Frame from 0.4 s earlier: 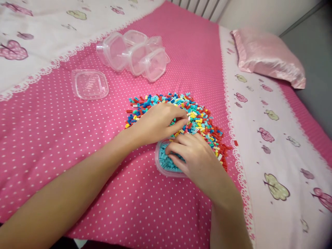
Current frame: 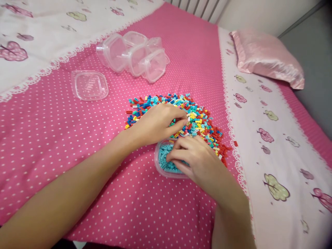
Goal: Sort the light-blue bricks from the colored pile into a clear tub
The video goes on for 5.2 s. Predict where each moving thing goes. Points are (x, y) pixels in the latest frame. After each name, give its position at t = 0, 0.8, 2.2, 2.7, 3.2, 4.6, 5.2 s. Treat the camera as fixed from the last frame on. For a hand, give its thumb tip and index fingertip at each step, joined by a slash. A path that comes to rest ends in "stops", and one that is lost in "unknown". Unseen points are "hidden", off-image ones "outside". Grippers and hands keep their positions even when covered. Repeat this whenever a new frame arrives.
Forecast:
left hand: (187, 122)/(184, 127) (187, 119)/(182, 126) (166, 96)/(165, 104) (166, 124)/(166, 123) (174, 120)/(174, 121) (176, 114)/(180, 116) (173, 116)/(176, 117)
right hand: (171, 159)/(170, 164) (172, 152)/(174, 151) (168, 157)/(169, 164) (191, 132)/(189, 136) (192, 130)/(190, 133) (171, 149)/(176, 150) (162, 158)/(165, 158)

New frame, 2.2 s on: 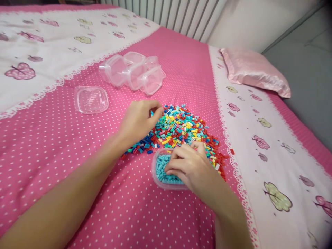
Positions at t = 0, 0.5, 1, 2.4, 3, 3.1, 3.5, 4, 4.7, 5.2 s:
left hand: (163, 110)/(163, 116) (164, 135)/(164, 134) (172, 131)/(171, 131) (172, 125)/(177, 127) (170, 127)/(173, 128) (170, 127)/(173, 128) (169, 127)/(173, 127) (166, 131)/(166, 132) (163, 135)/(162, 135) (162, 133)/(162, 135)
right hand: (166, 168)/(168, 175) (187, 143)/(186, 146) (188, 141)/(186, 144) (169, 159)/(174, 161) (161, 169)/(164, 169) (161, 169)/(163, 170) (163, 168)/(166, 171) (179, 150)/(179, 155) (174, 150)/(174, 153) (177, 148)/(176, 152)

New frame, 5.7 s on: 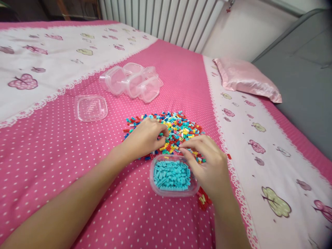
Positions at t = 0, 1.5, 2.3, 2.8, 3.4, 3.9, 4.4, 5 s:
left hand: (163, 137)/(166, 139) (172, 146)/(180, 146) (177, 146)/(179, 147) (173, 139)/(173, 142) (169, 135)/(171, 137) (165, 135)/(168, 138) (162, 133)/(163, 134) (162, 128)/(163, 131)
right hand: (183, 147)/(180, 149) (182, 150)/(184, 157) (184, 151)/(185, 156) (172, 170)/(172, 174) (166, 176)/(166, 182) (167, 176)/(164, 179) (172, 167)/(170, 173) (193, 154)/(186, 160)

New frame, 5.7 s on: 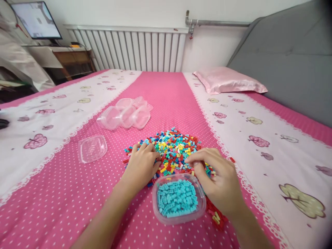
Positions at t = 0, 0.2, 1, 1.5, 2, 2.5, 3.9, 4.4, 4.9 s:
left hand: (159, 161)/(159, 162) (160, 161)/(160, 161) (164, 153)/(165, 156) (174, 162)/(174, 165) (176, 164)/(176, 168) (179, 169)/(176, 168) (148, 150)/(150, 149) stops
right hand: (197, 160)/(188, 166) (197, 160)/(188, 166) (189, 162)/(178, 164) (177, 169)/(171, 161) (181, 166)/(178, 168) (179, 166)/(175, 168) (168, 200)/(172, 207) (170, 207)/(173, 214) (172, 209)/(173, 211)

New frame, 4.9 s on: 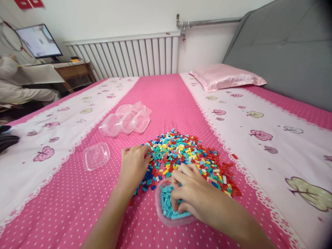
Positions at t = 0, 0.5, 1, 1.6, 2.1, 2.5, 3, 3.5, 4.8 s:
left hand: (149, 154)/(152, 152) (148, 153)/(151, 153) (143, 152)/(147, 151) (153, 157)/(152, 154) (152, 156)/(153, 156) (157, 149)/(159, 149) (178, 170)/(178, 173) (154, 153)/(155, 154) (154, 155)/(154, 157)
right hand: (176, 211)/(177, 212) (177, 210)/(178, 213) (179, 195)/(180, 202) (180, 177)/(178, 182) (177, 179)/(177, 183) (179, 172)/(176, 174) (179, 170)/(178, 172) (176, 182)/(180, 185) (177, 185)/(178, 186)

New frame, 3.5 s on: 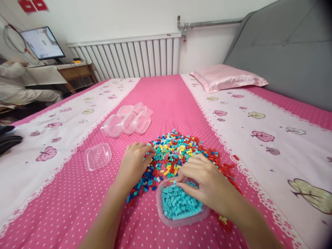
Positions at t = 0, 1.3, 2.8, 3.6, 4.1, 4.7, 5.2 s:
left hand: (155, 154)/(156, 155) (156, 155)/(155, 158) (156, 155)/(158, 155) (156, 154)/(158, 155) (156, 154)/(158, 155) (166, 157)/(169, 157) (180, 176)/(177, 172)
right hand: (177, 183)/(181, 185) (178, 186)/(180, 187) (182, 209)/(186, 211) (179, 203)/(180, 212) (183, 208)/(184, 210) (181, 180)/(182, 180) (182, 175)/(181, 177)

